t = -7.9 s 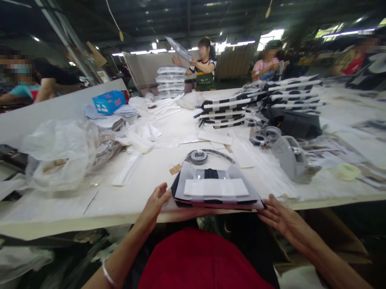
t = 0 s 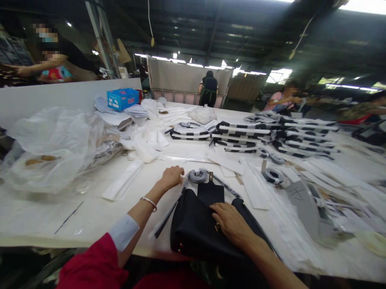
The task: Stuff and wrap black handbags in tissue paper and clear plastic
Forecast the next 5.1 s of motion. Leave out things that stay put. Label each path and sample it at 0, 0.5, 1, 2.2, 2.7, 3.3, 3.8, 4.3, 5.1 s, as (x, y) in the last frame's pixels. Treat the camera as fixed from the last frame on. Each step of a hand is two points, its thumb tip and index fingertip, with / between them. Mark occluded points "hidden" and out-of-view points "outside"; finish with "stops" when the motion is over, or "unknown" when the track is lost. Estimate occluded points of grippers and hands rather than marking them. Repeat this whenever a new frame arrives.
black handbag with gold clasp: (210, 225) (210, 225) (209, 224) (210, 225) (211, 223) (210, 225) (209, 224) (210, 222) (212, 217)
left hand: (183, 176)/(184, 175) (196, 177)/(195, 168) (178, 189)/(182, 184) (181, 184)/(188, 184) (181, 189)/(184, 187) (177, 184)/(185, 179) (179, 191)/(184, 182) (170, 183)/(179, 176) (211, 233)/(208, 209)
right hand: (215, 213)/(209, 208) (215, 214)/(209, 208) (216, 212)/(210, 206) (215, 211)/(210, 206) (216, 211)/(210, 206) (215, 210)/(210, 205) (215, 208)/(210, 204) (215, 207)/(211, 203) (223, 253)/(219, 213)

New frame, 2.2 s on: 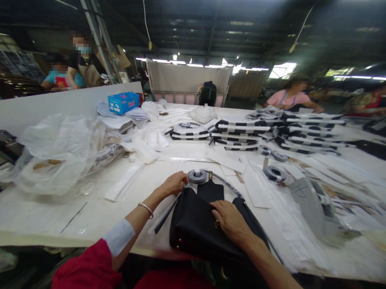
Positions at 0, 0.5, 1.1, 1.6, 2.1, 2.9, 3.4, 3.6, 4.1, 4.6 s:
black handbag with gold clasp: (209, 223) (210, 221) (209, 224) (208, 223) (209, 221) (210, 215) (209, 213) stops
left hand: (180, 183)/(187, 183) (180, 188)/(183, 186) (176, 183)/(184, 178) (178, 190)/(183, 181) (169, 183)/(178, 176) (208, 231)/(206, 208) (195, 227)/(204, 212) (193, 228)/(204, 213) (195, 227)/(204, 214) (193, 225)/(205, 213)
right hand: (214, 210)/(209, 205) (214, 210)/(210, 205) (213, 208)/(209, 204) (213, 206)/(209, 202) (213, 205)/(210, 201) (221, 251)/(217, 212) (222, 235)/(215, 211) (215, 215)/(211, 212) (206, 214)/(203, 211) (225, 240)/(215, 209)

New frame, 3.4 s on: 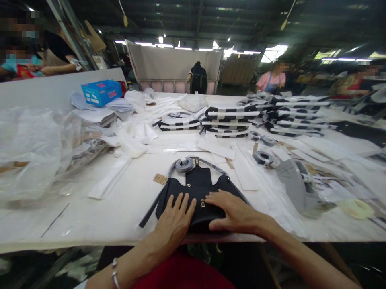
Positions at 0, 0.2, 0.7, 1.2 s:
right hand: (211, 222)/(205, 200) (204, 204)/(201, 201) (195, 203)/(193, 201) (213, 227)/(205, 198)

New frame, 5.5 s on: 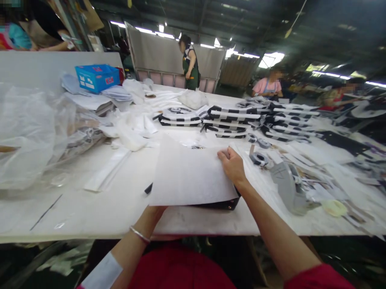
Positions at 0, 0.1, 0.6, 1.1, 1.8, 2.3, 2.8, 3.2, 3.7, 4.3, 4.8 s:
black handbag with gold clasp: (208, 205) (208, 204) (205, 203) (200, 200) (195, 191) (199, 189) (201, 189) (201, 187) stops
white tissue paper sheet: (192, 174) (194, 178) (203, 180) (201, 177) stops
left hand: (164, 175)/(168, 172) (163, 169)/(175, 170) (183, 176)/(183, 170) (182, 175)/(183, 167) (165, 161)/(175, 164) (191, 183)/(198, 174) (197, 195)/(199, 192) (198, 196)/(201, 194) (197, 197)/(198, 201) (194, 194)/(198, 195) (196, 194)/(200, 192)
right hand: (218, 152)/(222, 157) (220, 158)/(222, 161) (224, 162)/(225, 152) (212, 205)/(204, 189) (201, 191)/(197, 183) (198, 204)/(199, 187) (200, 208)/(201, 188) (202, 207)/(201, 188) (206, 213)/(201, 191) (205, 189)/(200, 187) (204, 192)/(200, 187)

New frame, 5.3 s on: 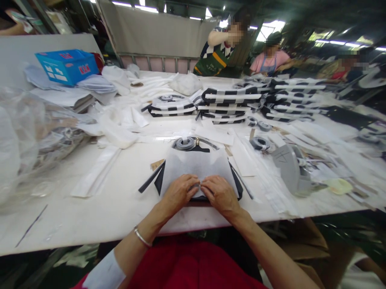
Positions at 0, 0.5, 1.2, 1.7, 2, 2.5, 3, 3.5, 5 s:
white tissue paper sheet: (197, 169) (196, 171) (197, 170) (195, 176) (196, 176) (195, 178) (195, 178) (197, 178) (199, 178)
left hand: (196, 187)/(200, 182) (197, 191)/(197, 193) (195, 177)/(197, 178) (194, 173)/(194, 166) (195, 170)/(191, 167) (193, 161)/(187, 161) (193, 160)/(186, 164) (196, 166)/(192, 165) (192, 159)/(189, 162)
right hand: (203, 187)/(201, 187) (202, 181)/(196, 177) (201, 181)/(198, 181) (204, 171)/(202, 164) (200, 172)/(198, 163) (198, 170)/(202, 164) (198, 164)/(207, 167) (203, 162)/(211, 165) (208, 161)/(206, 158)

